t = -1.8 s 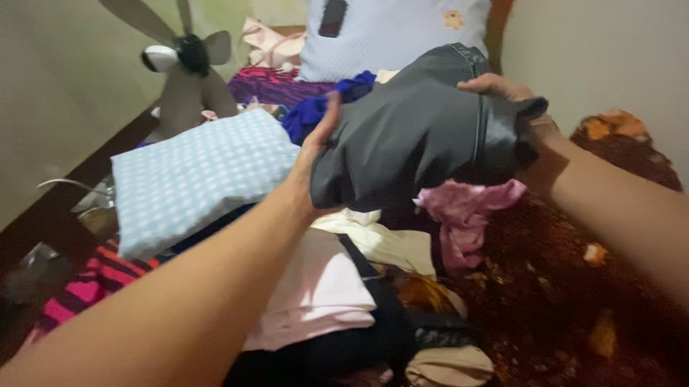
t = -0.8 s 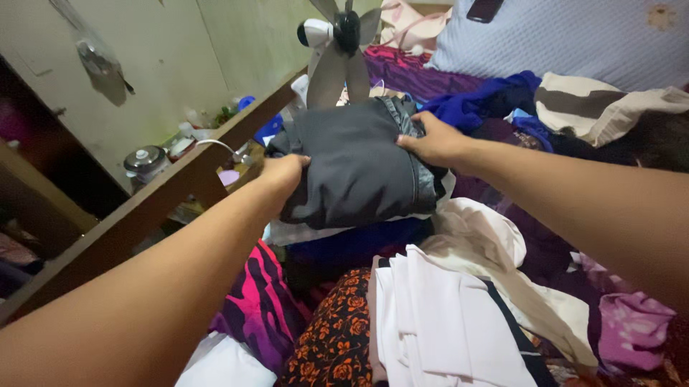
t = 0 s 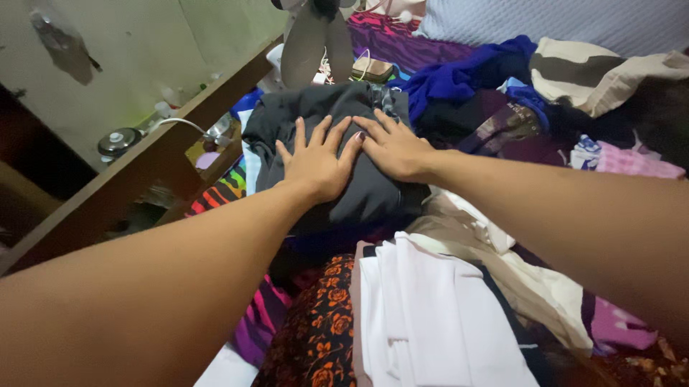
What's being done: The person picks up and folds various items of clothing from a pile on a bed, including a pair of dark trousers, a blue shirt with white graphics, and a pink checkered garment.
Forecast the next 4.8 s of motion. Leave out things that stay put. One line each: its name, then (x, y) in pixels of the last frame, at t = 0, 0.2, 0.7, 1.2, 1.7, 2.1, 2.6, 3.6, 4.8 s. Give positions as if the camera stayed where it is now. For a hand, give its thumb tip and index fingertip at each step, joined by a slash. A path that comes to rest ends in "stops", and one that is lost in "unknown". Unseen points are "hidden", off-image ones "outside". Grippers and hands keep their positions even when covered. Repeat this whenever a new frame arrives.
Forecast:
folded dark grey trousers: (336, 159) (342, 161) (360, 172) (373, 212) stops
blue jersey with white graphics: (585, 153) (585, 153) (585, 153) (585, 153) (585, 153) (579, 184) (605, 257) (626, 283) (659, 285)
left hand: (358, 141)/(345, 117) (359, 142)/(345, 117) (365, 144)/(343, 118) (541, 214)/(549, 205) (514, 277)/(522, 231) (507, 280)/(514, 242) (532, 305)/(552, 246) (598, 298)/(593, 302) (575, 143)/(608, 155)
right hand: (361, 139)/(358, 117) (370, 131)/(359, 110) (510, 222)/(515, 174) (569, 202)/(577, 175) (587, 251)/(586, 196) (571, 221)/(577, 203) (606, 333)/(571, 322) (688, 347)/(631, 339) outside

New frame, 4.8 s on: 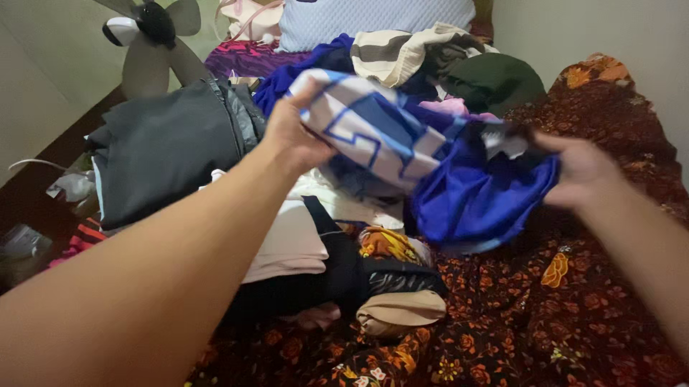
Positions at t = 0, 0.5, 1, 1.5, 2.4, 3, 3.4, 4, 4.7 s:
blue jersey with white graphics: (420, 161) (415, 120) (447, 201) (416, 197) (442, 201) (464, 130) (456, 198) (470, 186) (458, 161)
left hand: (315, 76)/(343, 80) outside (387, 134)/(398, 159) (372, 109)/(395, 141) (394, 181)/(389, 193) (330, 68)/(326, 71) (358, 208)/(363, 216) (358, 196)/(342, 190) (284, 66)/(306, 81)
right hand: (531, 127)/(518, 130) (612, 62)/(589, 76) (522, 140)/(503, 154) (486, 123)/(453, 139) (455, 151)/(444, 160) (640, 32)/(565, 50) (495, 170)/(480, 189) (586, 85)/(551, 107) (639, 79)/(608, 83)

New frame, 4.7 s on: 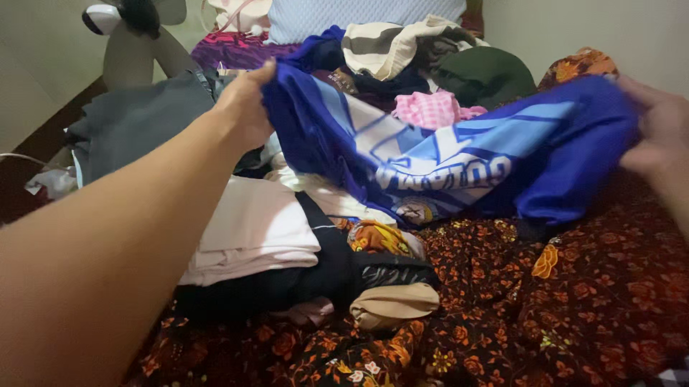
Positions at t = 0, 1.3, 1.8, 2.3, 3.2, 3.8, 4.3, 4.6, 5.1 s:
blue jersey with white graphics: (447, 156) (438, 133) (395, 106) (416, 98) (399, 154) (395, 170) (391, 170) (391, 171) (389, 178)
left hand: (271, 58)/(294, 74) (245, 133)/(230, 120) (168, 20)/(184, 23) (175, 7)/(189, 14) (391, 109)/(393, 111) (373, 139)/(362, 119) (374, 146)/(366, 119) (362, 135)/(359, 124) (374, 148)/(353, 115)
right hand: (624, 75)/(594, 80) (621, 81)/(632, 74) (615, 81)/(622, 73) (613, 76)/(616, 69) (406, 129)/(423, 69) (406, 139)/(415, 123) (398, 140)/(407, 121) (400, 138)/(405, 134) (386, 138)/(390, 141)

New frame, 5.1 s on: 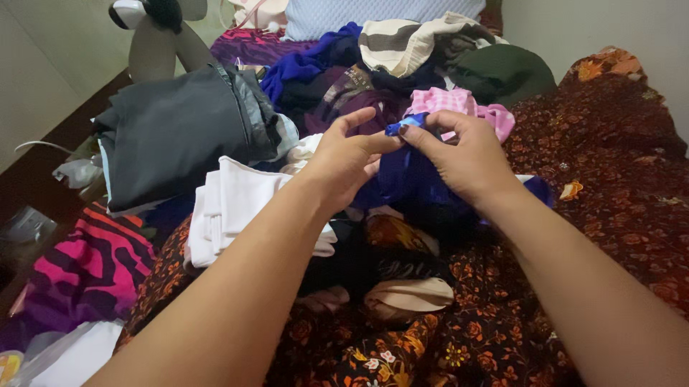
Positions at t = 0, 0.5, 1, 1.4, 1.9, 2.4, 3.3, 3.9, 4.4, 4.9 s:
blue jersey with white graphics: (409, 174) (410, 177) (415, 172) (408, 176) (408, 182) (410, 190) (420, 174) (469, 139) (454, 63) (439, 140)
left hand: (395, 145)/(374, 113) (398, 156)/(379, 105) (393, 151)/(372, 111) (371, 125)/(374, 131) (404, 140)/(387, 122) (406, 134)/(398, 133) (389, 157)/(404, 144) (366, 62)/(390, 75) outside (357, 45)/(368, 58)
right hand: (408, 134)/(411, 138) (420, 137)/(413, 144) (430, 127)/(428, 135) (417, 148)/(418, 133) (418, 154)/(418, 137) (414, 160)/(414, 143) (435, 141)/(426, 143) (525, 66)/(553, 70) (580, 9)/(583, 3) (521, 114)/(507, 103)

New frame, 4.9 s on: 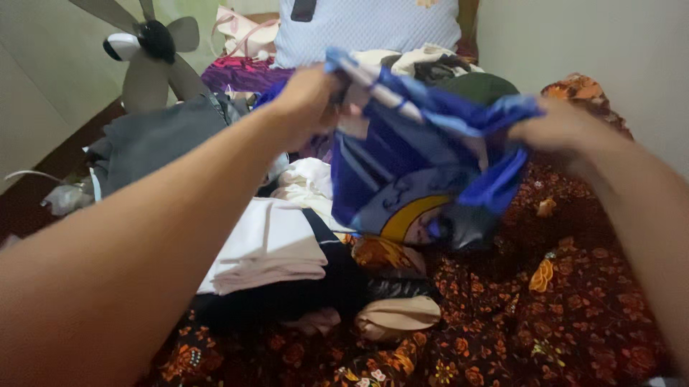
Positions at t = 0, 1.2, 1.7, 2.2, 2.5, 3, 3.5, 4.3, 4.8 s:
blue jersey with white graphics: (425, 161) outside (407, 173) (413, 182) (412, 184) (415, 181) stops
left hand: (346, 74)/(356, 85) outside (336, 224)/(344, 202) (342, 237)/(365, 204) (343, 240)/(366, 212) (348, 238)/(363, 216) (346, 242)/(358, 220) (350, 241)/(358, 226) (345, 245)/(356, 226)
right hand: (501, 136)/(487, 127) outside (480, 214)/(475, 212) (496, 193)/(503, 206) (488, 193)/(499, 206) (532, 177)/(544, 162) (526, 186)/(546, 176) (571, 166)/(593, 173) (566, 146)/(561, 149)

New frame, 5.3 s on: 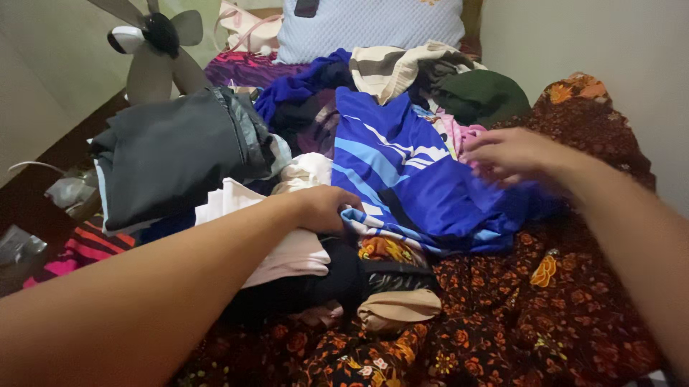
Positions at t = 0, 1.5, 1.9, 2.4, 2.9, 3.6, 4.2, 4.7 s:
blue jersey with white graphics: (415, 181) (411, 174) (414, 168) (407, 163) (402, 174) (394, 174) (400, 173) (403, 176)
left hand: (349, 239)/(360, 219) (398, 214)/(402, 208) (406, 197)/(422, 196) (437, 208)/(437, 206) (425, 159)/(417, 150) (370, 192)/(372, 186) (404, 194)/(392, 195) (408, 206)/(399, 209)
right hand: (470, 159)/(464, 157) (471, 193)/(456, 183) (479, 212)/(468, 201) (484, 227)/(492, 220) (478, 227)/(484, 218) (445, 245)/(429, 218) (480, 238)/(464, 220) (471, 222)/(492, 241)

